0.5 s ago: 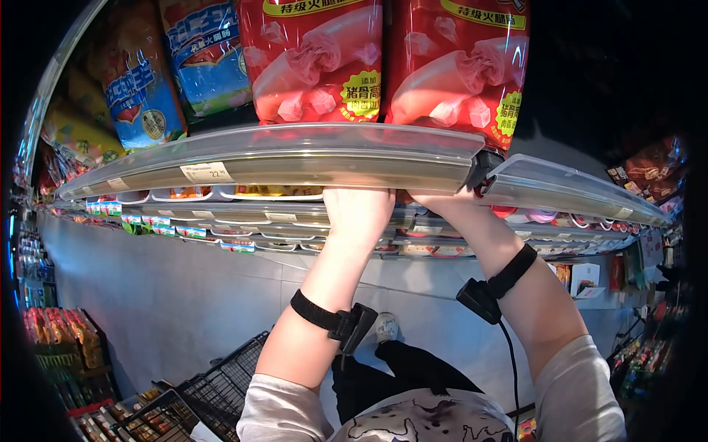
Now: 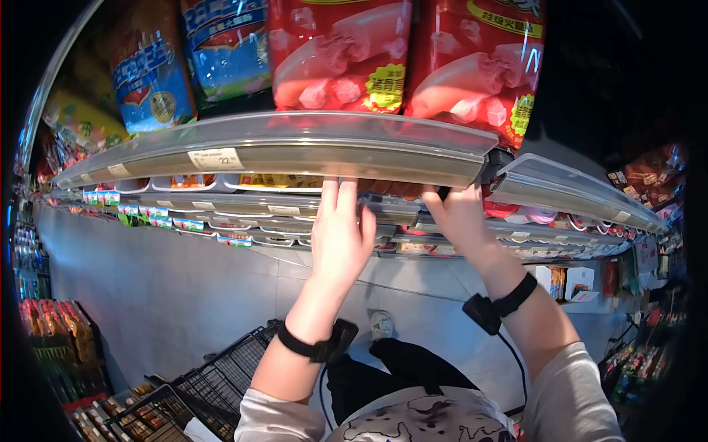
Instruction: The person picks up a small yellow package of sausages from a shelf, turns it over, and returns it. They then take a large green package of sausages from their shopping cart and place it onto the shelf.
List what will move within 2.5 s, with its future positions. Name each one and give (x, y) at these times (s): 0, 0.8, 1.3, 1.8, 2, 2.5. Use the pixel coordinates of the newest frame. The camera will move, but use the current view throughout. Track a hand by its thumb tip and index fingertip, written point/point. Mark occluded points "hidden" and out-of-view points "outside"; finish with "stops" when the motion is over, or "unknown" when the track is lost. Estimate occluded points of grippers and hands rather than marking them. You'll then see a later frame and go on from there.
black wire shopping cart: (208, 400) (208, 400) (208, 400) (208, 400) (173, 404) (173, 380)
left hand: (362, 208)/(355, 176) (271, 381)/(265, 368) (233, 438)/(202, 428) (178, 398)/(167, 395) (163, 397)/(154, 389) (163, 416)/(169, 422)
right hand: (430, 185)/(431, 167) (405, 169)/(409, 151) (417, 270)/(419, 251) (353, 342)/(350, 339) (324, 357)/(323, 352) (296, 374)/(294, 364)

